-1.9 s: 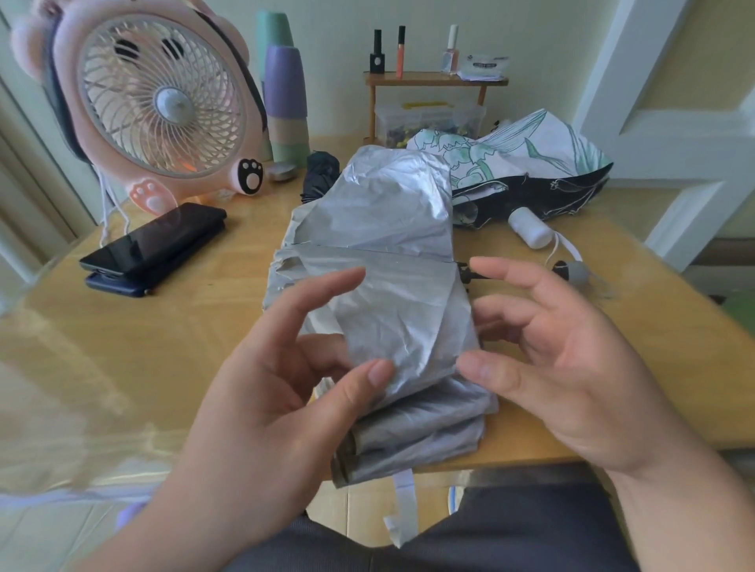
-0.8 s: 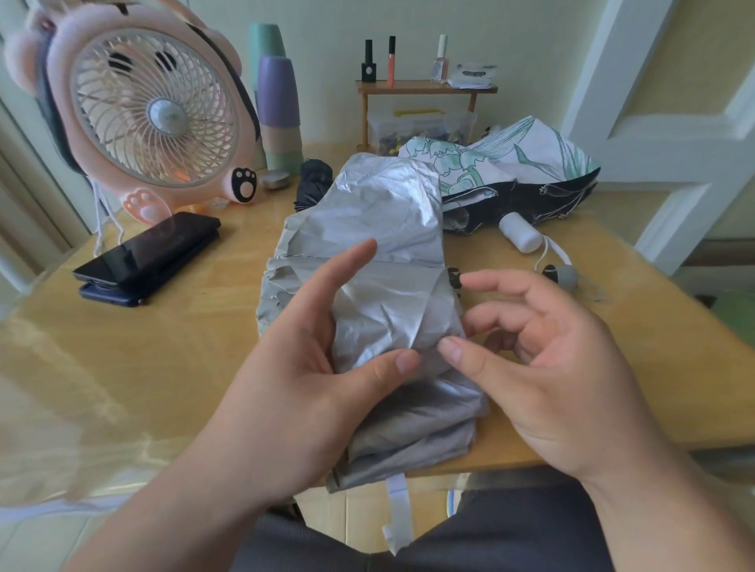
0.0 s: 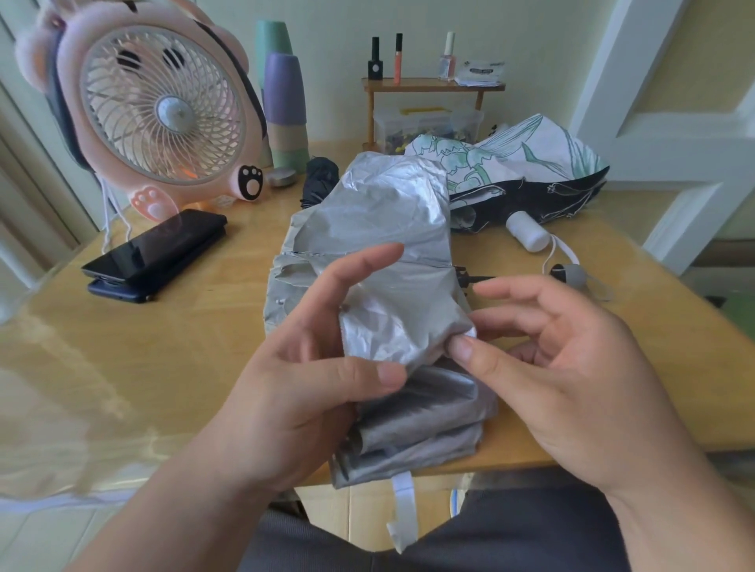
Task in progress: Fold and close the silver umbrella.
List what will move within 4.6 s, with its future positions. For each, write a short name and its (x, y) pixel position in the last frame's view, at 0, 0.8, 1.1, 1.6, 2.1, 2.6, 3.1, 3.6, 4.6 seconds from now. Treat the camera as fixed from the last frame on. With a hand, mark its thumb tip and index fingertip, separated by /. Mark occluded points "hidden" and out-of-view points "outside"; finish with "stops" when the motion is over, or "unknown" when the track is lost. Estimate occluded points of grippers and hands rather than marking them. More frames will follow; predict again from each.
left hand: (400, 387)/(412, 255) (402, 382)/(413, 259) (398, 370)/(382, 267) (395, 439)/(396, 351) (399, 437)/(392, 369) (382, 394)/(374, 368) (507, 480)/(451, 306) (475, 474)/(441, 336) (443, 440)/(439, 380)
right hand: (459, 345)/(473, 286) (465, 364)/(451, 315) (496, 351)/(483, 301) (497, 353)/(494, 321) (485, 359)/(479, 299) (491, 374)/(484, 324) (498, 403)/(497, 356) (471, 403)/(482, 339) (467, 391)/(490, 411)

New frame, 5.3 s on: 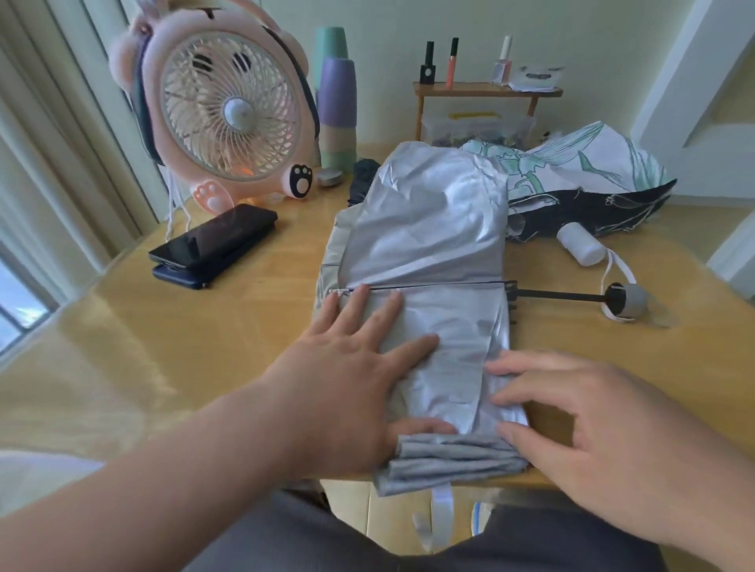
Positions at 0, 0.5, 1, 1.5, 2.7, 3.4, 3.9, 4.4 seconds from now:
left hand: (453, 422)/(441, 314) (443, 430)/(418, 339) (457, 216)/(402, 264) (437, 368)/(381, 346) (414, 407)/(430, 366) (442, 417)/(449, 360) (420, 419)/(397, 366) (474, 379)/(481, 344)
right hand: (483, 421)/(471, 408) (459, 425)/(435, 355) (527, 239)/(538, 221) (532, 330)/(527, 290) (520, 353)/(521, 308) (514, 391)/(494, 292) (527, 391)/(517, 329) (544, 394)/(534, 330)

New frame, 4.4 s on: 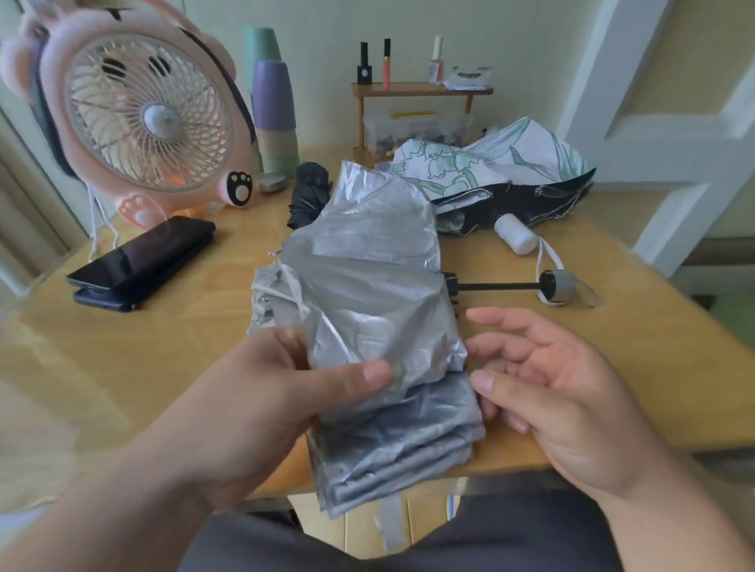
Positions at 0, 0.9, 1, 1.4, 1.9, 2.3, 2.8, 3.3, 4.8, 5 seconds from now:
left hand: (401, 376)/(412, 341) (374, 400)/(434, 339) (367, 403)/(433, 345) (396, 370)/(387, 399) (446, 360)/(431, 277) (450, 451)/(440, 318) (438, 440)/(426, 314) (430, 430)/(432, 324) (411, 426)/(425, 346) (411, 431)/(423, 349)
right hand: (477, 382)/(465, 321) (477, 375)/(471, 324) (473, 374)/(466, 332) (453, 377)/(460, 396) (446, 390)/(457, 416) (448, 346)/(458, 381) (462, 365)/(457, 394) (458, 415)/(457, 424) (439, 455)/(447, 428) (437, 383)/(436, 353)

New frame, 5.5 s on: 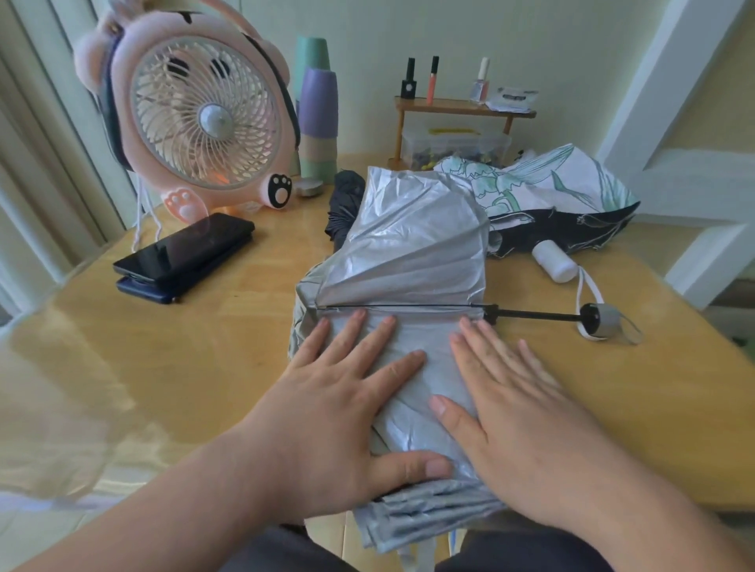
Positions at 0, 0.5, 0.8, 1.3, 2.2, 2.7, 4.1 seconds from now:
silver folding umbrella: (403, 346) (405, 341) (406, 342) (415, 346) (416, 352) stops
left hand: (451, 462)/(430, 333) (374, 254)/(334, 214) (438, 200)/(376, 155) (444, 393)/(422, 308) (432, 467)/(420, 410) (442, 386)/(476, 390) (460, 493)/(471, 421)
right hand: (439, 391)/(454, 317) (444, 398)/(455, 316) (452, 394)/(458, 313) (443, 404)/(439, 338) (490, 410)/(503, 358) (507, 411)/(530, 368) (507, 431)/(510, 364)

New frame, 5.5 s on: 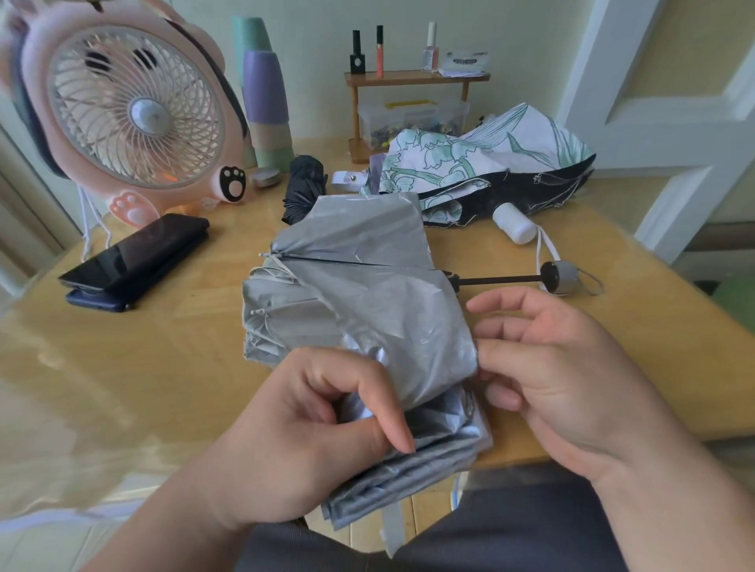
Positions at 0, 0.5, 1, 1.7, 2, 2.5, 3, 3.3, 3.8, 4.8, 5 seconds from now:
silver folding umbrella: (368, 323) (364, 325) (364, 328) (367, 330) (364, 332) (366, 335) (361, 330) (366, 328) (361, 328) (363, 340) (364, 340)
left hand: (410, 421)/(410, 446) (408, 457)/(416, 407) (380, 467)/(382, 397) (452, 468)/(450, 299) (449, 476)/(444, 302) (429, 395)/(381, 277) (416, 390)/(375, 287) (345, 271)/(302, 218) (340, 206)/(271, 138) (395, 441)/(386, 363) (390, 428)/(366, 345)
right hand: (457, 360)/(462, 315) (478, 367)/(450, 367) (472, 384)/(474, 402) (478, 395)/(489, 414) (421, 332)/(423, 292) (439, 383)/(422, 312) (361, 453)/(376, 319) (352, 456)/(396, 368) (356, 463)/(407, 373) (447, 329)/(464, 308) (429, 315)/(440, 273)

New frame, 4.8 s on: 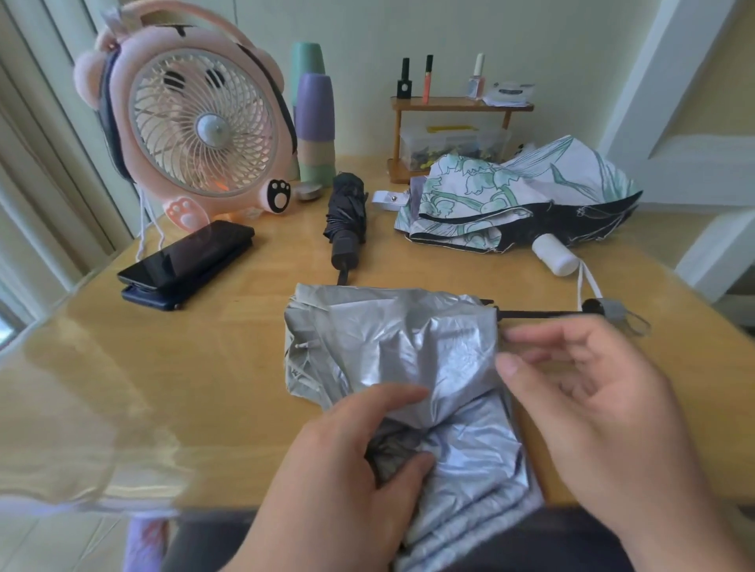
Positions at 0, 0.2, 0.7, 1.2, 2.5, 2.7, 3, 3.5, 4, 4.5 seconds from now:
silver folding umbrella: (408, 363) (411, 363) (411, 366) (409, 366) (412, 370) (411, 373) (410, 373) (401, 375) (406, 378) (407, 381)
left hand: (433, 470)/(432, 389) (434, 456)/(414, 369) (399, 404)/(396, 347) (417, 383)/(394, 377) (479, 396)/(478, 308) (474, 400)/(477, 312) (479, 409)/(480, 320) (420, 433)/(457, 414) (423, 426)/(415, 294) (421, 447)/(439, 317)
right hand: (496, 361)/(515, 341) (476, 344)/(488, 302) (486, 335)/(477, 310) (478, 344)/(468, 322) (473, 376)/(475, 345) (486, 398)/(487, 374) (468, 307)/(464, 286) (426, 367)/(432, 298) (468, 429)/(431, 400) (482, 426)/(438, 398)

